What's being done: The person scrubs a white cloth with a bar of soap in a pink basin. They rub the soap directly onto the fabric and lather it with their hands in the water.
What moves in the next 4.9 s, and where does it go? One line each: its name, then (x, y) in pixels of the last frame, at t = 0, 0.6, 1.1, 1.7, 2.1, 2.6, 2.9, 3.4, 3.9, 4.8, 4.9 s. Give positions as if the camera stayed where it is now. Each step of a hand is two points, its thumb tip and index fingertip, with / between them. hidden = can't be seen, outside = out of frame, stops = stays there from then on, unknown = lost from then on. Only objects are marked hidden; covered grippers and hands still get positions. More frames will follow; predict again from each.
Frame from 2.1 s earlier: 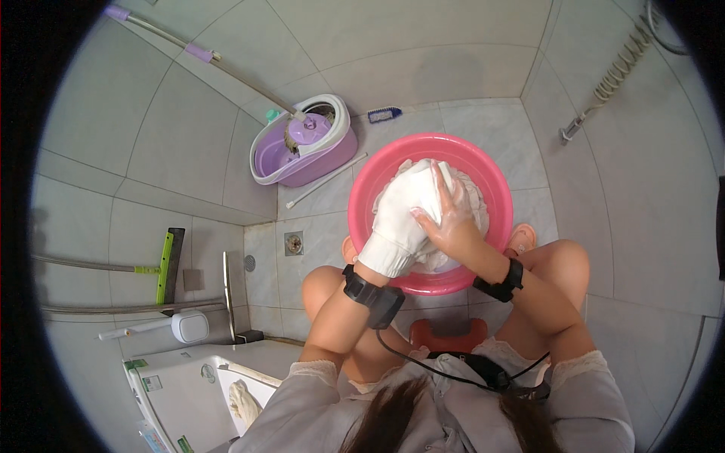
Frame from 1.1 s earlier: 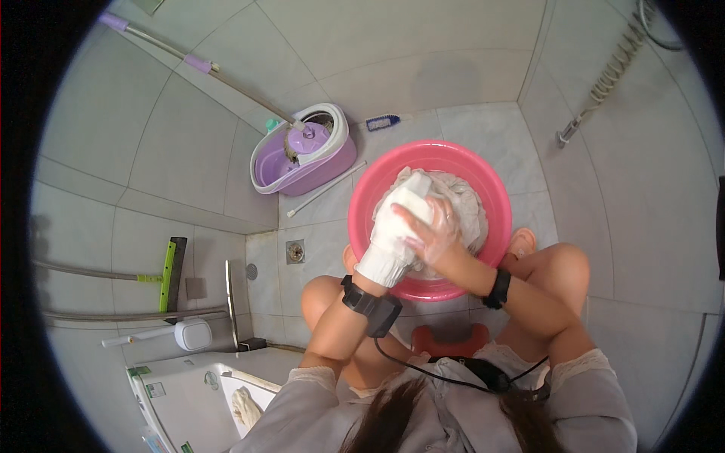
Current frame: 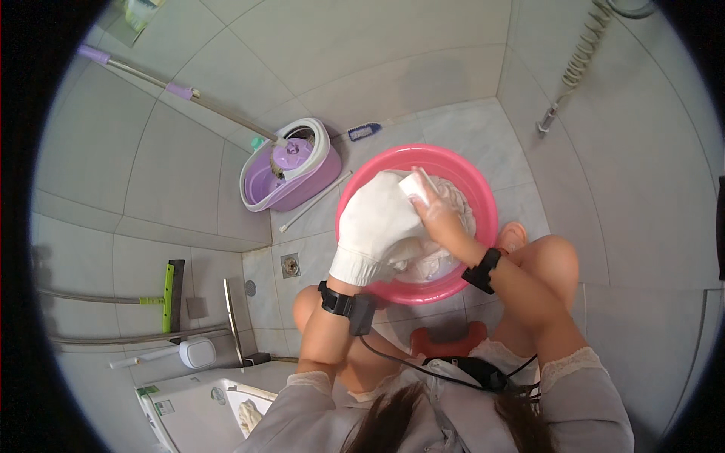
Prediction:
white bar of soap: (413, 187) hidden hidden hidden hidden hidden (416, 193) (397, 199) (397, 185) (399, 186) (385, 216)
white cloth: (381, 222) (393, 219) (413, 208) (433, 208) (415, 215) (405, 210) (408, 213) (400, 224) (405, 225) (408, 231) (394, 196)
left hand: (420, 219)/(419, 200) (419, 212)/(417, 202) (396, 240)/(393, 211) (394, 253)/(386, 224) (406, 205)/(400, 189) (380, 181)/(389, 174) (384, 185)/(393, 178) (385, 186)/(399, 183) (386, 187)/(396, 180) (385, 196)/(401, 190) (379, 191)/(396, 187)
right hand: (411, 203)/(413, 174) (428, 215)/(407, 212) (463, 176)/(433, 172) (449, 182)/(424, 184) (419, 200)/(409, 197) (405, 217)/(406, 191) (410, 201)/(412, 174) (399, 208)/(403, 176) (392, 210)/(391, 176) (395, 213)/(396, 183) (393, 228)/(391, 197)

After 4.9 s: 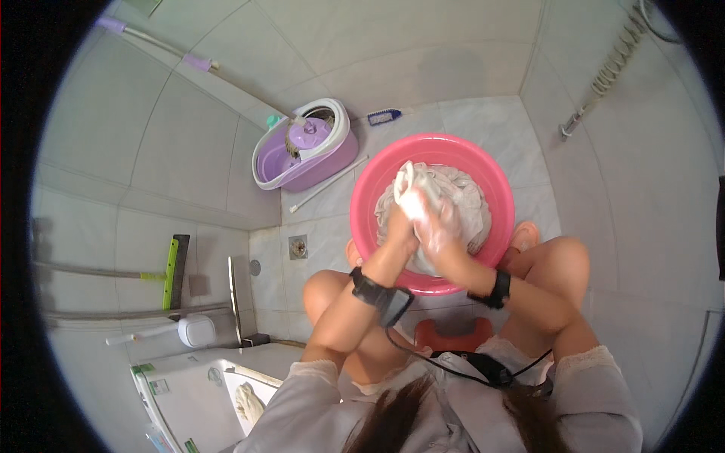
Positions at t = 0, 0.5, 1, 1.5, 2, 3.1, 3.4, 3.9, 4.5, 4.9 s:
white bar of soap: (413, 206) (448, 179) (426, 201) (438, 198) (447, 184) (414, 208) (414, 207) (424, 193) (444, 171) (436, 177)
white cloth: (421, 187) (424, 197) (413, 190) (420, 190) (425, 190) (409, 223) (423, 185) (426, 224) (435, 211) (430, 211)
left hand: (407, 180)/(424, 178) (429, 190)/(424, 180) (420, 192)/(423, 184) (425, 186)/(426, 177) (428, 184)/(434, 177) (409, 182)/(426, 174) (411, 183)/(431, 187) (411, 179)/(431, 174) (424, 170)/(435, 169) (421, 176)/(432, 176)
right hand: (420, 219)/(422, 188) (440, 193)/(450, 171) (429, 208)/(436, 177) (431, 212)/(442, 184) (441, 197)/(449, 174) (418, 221)/(421, 188) (414, 221)/(419, 186) (417, 214)/(419, 182) (435, 188)/(447, 155) (430, 192)/(439, 159)

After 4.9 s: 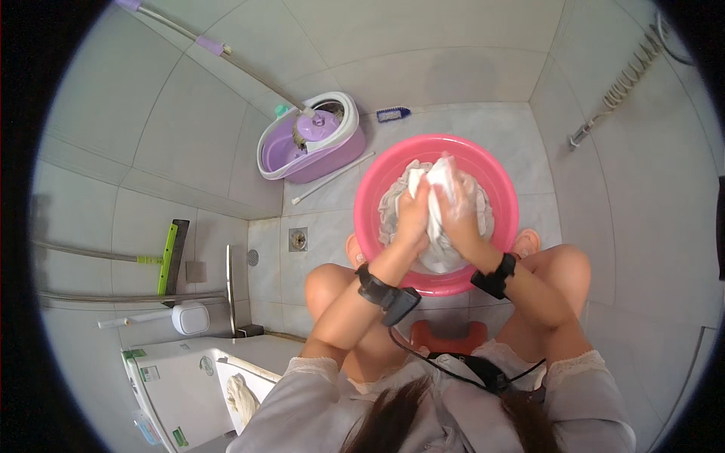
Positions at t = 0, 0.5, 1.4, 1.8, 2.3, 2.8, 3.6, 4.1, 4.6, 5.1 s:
white bar of soap: (439, 178) (428, 198) (421, 204) (469, 176) (454, 220) (496, 178) (541, 149) (558, 139) (408, 242) (429, 177)
white cloth: (432, 212) (423, 188) (412, 226) (426, 205) (405, 216) (419, 201) (444, 196) (441, 194) (418, 195) (426, 212)
left hand: (424, 177)/(436, 177) (421, 180)/(432, 176) (417, 180)/(437, 179) (412, 163)/(428, 170) (403, 211)/(411, 192) (398, 173)/(400, 171) (391, 198)/(381, 195) (395, 199)/(396, 194) (395, 176)/(424, 166) (409, 182)/(437, 169)
right hand: (433, 193)/(444, 160) (420, 215)/(420, 184) (419, 217)/(418, 186) (487, 142)/(464, 132) (459, 187)/(431, 188) (527, 142)/(484, 129) (577, 134)/(550, 108) (600, 128)/(574, 99) (414, 251)/(403, 208) (418, 197)/(429, 157)

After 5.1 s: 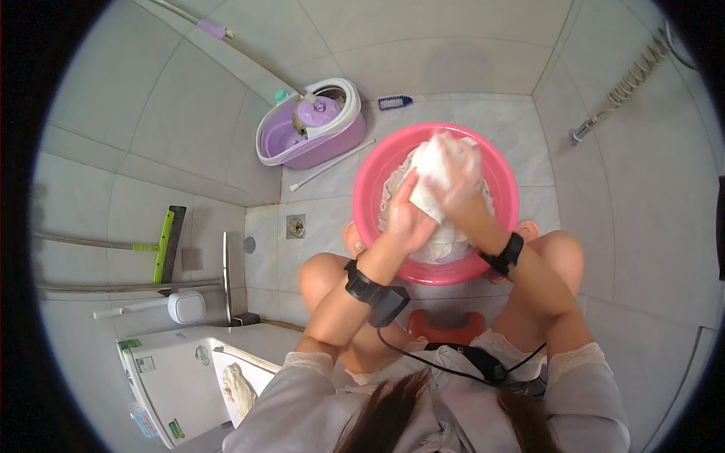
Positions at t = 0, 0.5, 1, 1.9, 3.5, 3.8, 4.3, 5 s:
white bar of soap: (432, 165) (415, 190) (441, 161) (473, 156) (430, 176) (423, 184) (452, 140) (449, 155)
white cloth: (428, 202) (421, 167) (418, 164) (456, 185) (421, 200) (429, 156) (432, 183) (429, 172)
left hand: (412, 170)/(440, 158) (405, 165)/(440, 159) (403, 141)/(432, 134) (463, 186)/(461, 170) (419, 160)/(434, 158) (409, 158)/(432, 153) (419, 164)/(442, 159) (407, 152)/(436, 144)
right hand: (420, 186)/(432, 146) (408, 196)/(423, 155) (430, 156)/(447, 134) (484, 141)/(457, 144) (459, 164)/(453, 130) (414, 195)/(425, 155) (426, 170)/(447, 130) (431, 169)/(453, 138)

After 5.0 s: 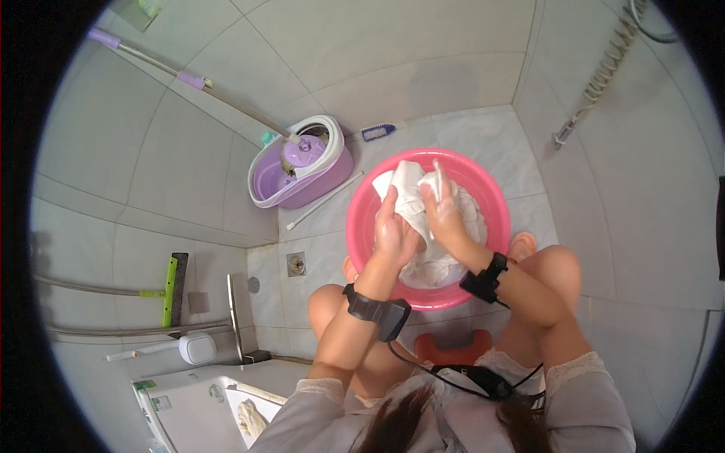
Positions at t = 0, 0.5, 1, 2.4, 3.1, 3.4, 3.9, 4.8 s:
white bar of soap: (431, 185) (449, 185) (440, 234) (455, 204) (407, 216) (411, 216) (436, 172) (436, 238)
white cloth: (412, 204) (428, 208) (429, 206) (403, 199) (403, 191) (414, 189) (419, 214) (364, 195)
left hand: (388, 188)/(416, 175) (431, 209)/(438, 196) (438, 199)/(441, 208) (368, 173)/(407, 162) (388, 188)/(416, 178) (396, 198)/(424, 187) (404, 194)/(432, 187) (302, 180)/(332, 151)
right hand: (414, 200)/(432, 167) (454, 169)/(434, 175) (448, 183)/(423, 188) (467, 169)/(438, 180) (419, 207)/(432, 170) (409, 219)/(410, 187) (422, 187)/(433, 152) (452, 206)/(426, 214)

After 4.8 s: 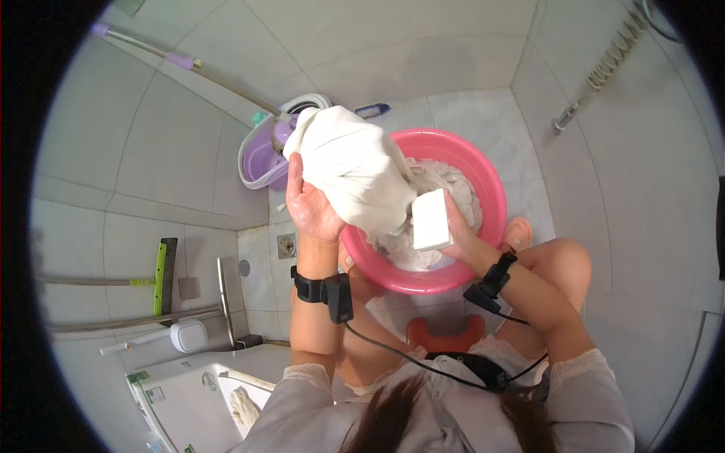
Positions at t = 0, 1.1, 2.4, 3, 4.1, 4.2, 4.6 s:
white bar of soap: (431, 220) (448, 194) (449, 234) (448, 229) hidden hidden hidden
white cloth: (357, 172) (418, 228) (407, 246) (401, 233) (405, 188) (401, 186) (381, 176)
left hand: (291, 156)/(324, 125) (416, 192)/(416, 171) (431, 212)/(442, 195) (366, 188)/(373, 188) (378, 203)/(371, 218) (377, 204)/(372, 217) (380, 198)/(383, 203)
right hand: (448, 187)/(421, 194) (459, 144)/(418, 151) (434, 204)/(415, 213) (433, 220)/(420, 211) (499, 205)/(509, 196) (500, 203)/(509, 197) (510, 202)/(518, 191)

